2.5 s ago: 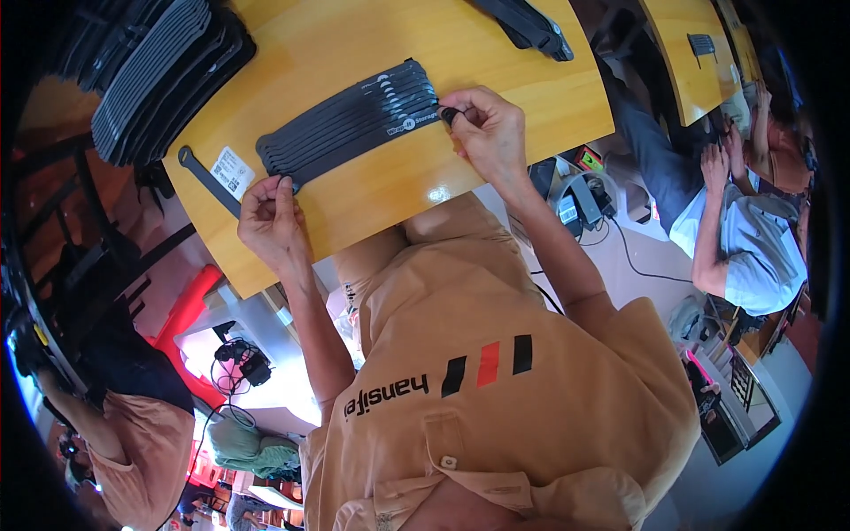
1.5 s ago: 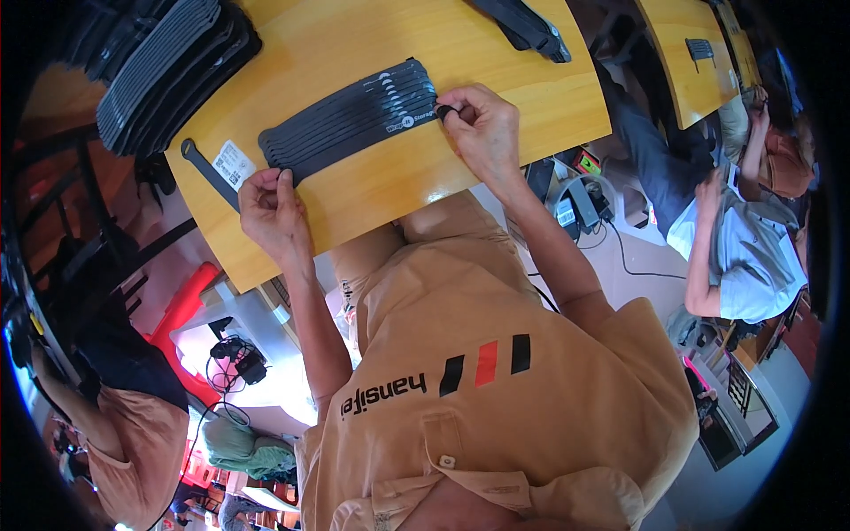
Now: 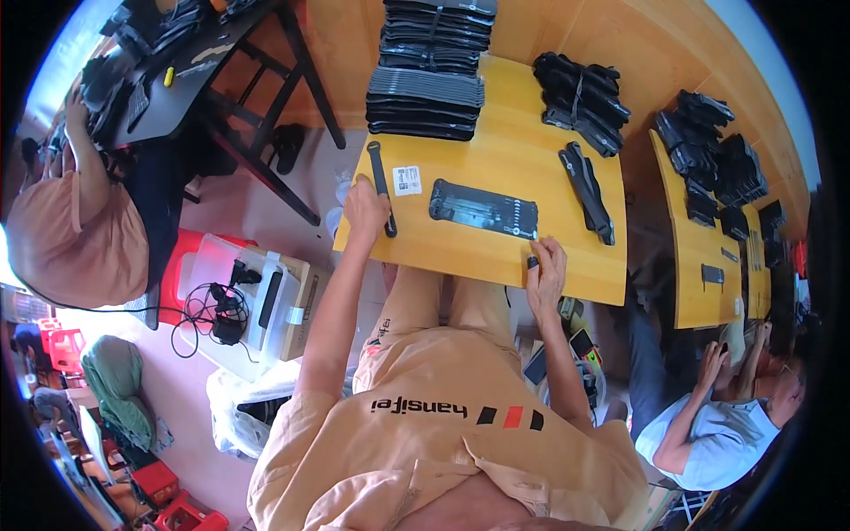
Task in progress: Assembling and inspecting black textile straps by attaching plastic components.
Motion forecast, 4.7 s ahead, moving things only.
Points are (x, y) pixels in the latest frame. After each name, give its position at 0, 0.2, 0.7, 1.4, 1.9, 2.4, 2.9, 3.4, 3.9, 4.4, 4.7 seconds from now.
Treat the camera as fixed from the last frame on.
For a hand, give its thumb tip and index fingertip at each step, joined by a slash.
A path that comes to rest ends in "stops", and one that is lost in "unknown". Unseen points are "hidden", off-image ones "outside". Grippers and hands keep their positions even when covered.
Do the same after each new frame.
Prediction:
black strap with white logo: (381, 189) (378, 191) (368, 196) (421, 239) (471, 255) (488, 233) stops
left hand: (379, 196)/(366, 184) (376, 193)/(364, 184) (367, 192)/(350, 186) (420, 238)/(422, 231) (425, 239)/(426, 231) (431, 218)/(430, 215) stops
right hand: (536, 259)/(539, 243) (540, 260)/(538, 245) (543, 262)/(539, 249) (470, 296)/(453, 285) (535, 280)/(524, 276) (537, 260)/(532, 251) (537, 253)/(536, 242) unknown

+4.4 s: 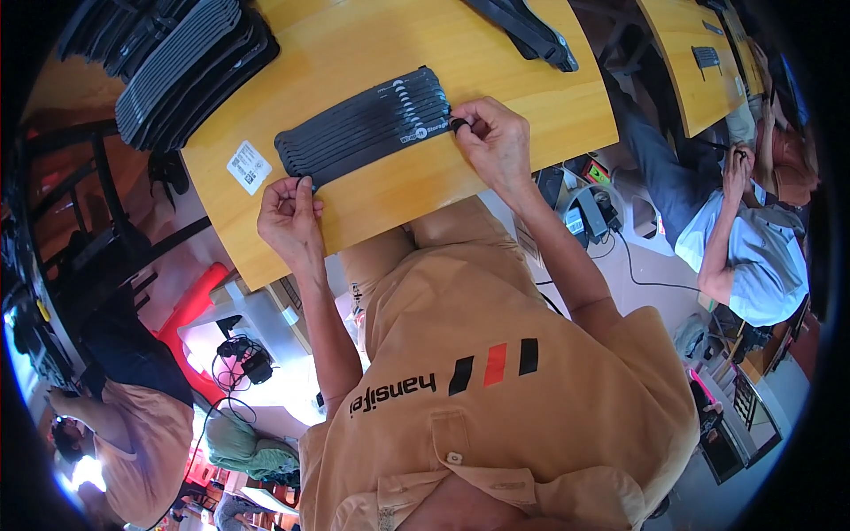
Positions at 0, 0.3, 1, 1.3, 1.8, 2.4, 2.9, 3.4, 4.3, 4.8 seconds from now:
sheet of overlapped black straps: (361, 123) (361, 123) (364, 127) (364, 123) (369, 116) (374, 113) (421, 170) (327, 230) (372, 184) (254, 243)
left hand: (307, 178)/(301, 182) (308, 175)/(302, 180) (302, 170)/(300, 170) (297, 165)/(293, 172) (284, 127)/(267, 150) (294, 116)/(288, 136) (343, 227)/(343, 232) (229, 288)/(245, 280) (228, 280)/(226, 252) (264, 247)/(235, 228)

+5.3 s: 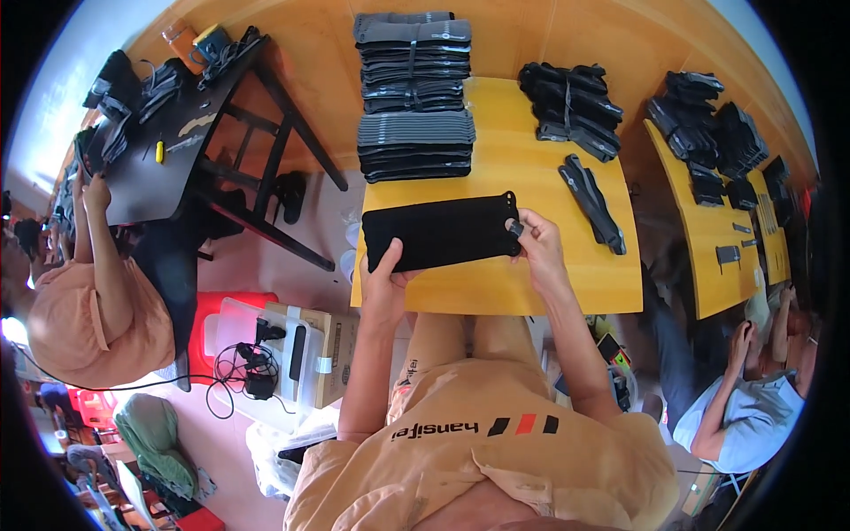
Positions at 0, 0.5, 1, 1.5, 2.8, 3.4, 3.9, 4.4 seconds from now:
sheet of overlapped black straps: (441, 232) (442, 238) (413, 140) (413, 121) (427, 127) stops
loose bunch of black straps: (592, 203) (592, 203) (592, 203) (592, 203) (590, 197) (584, 214) (592, 227) (597, 271)
left hand: (388, 241)/(402, 224) (437, 226)/(441, 215) (346, 136)/(353, 131) (359, 123)/(348, 122) (375, 148)/(365, 135) (592, 228)/(589, 228) (601, 260)/(596, 243) (620, 263)/(617, 235)
right hand: (511, 219)/(504, 219) (473, 205)/(454, 181) (477, 135)/(478, 139) (459, 108)/(462, 95) (598, 214)/(616, 188) (605, 242)/(594, 229) (604, 271)/(602, 261) (622, 250)/(622, 243)

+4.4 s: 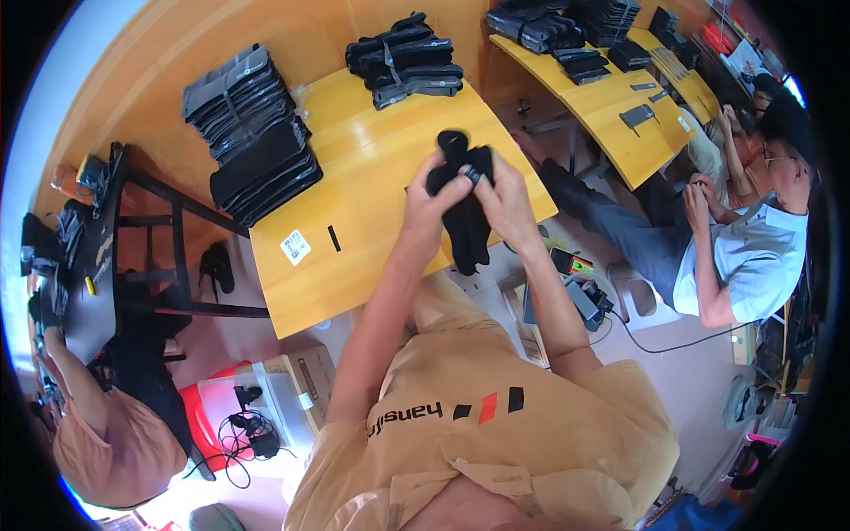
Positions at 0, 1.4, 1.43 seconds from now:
loose bunch of black straps: (462, 203) (445, 130) (443, 137)
left hand: (474, 183)/(463, 159) (493, 139)/(481, 119) (492, 164)/(483, 141)
right hand: (472, 170)/(472, 163) (591, 194)/(578, 198) (590, 195)/(576, 199)

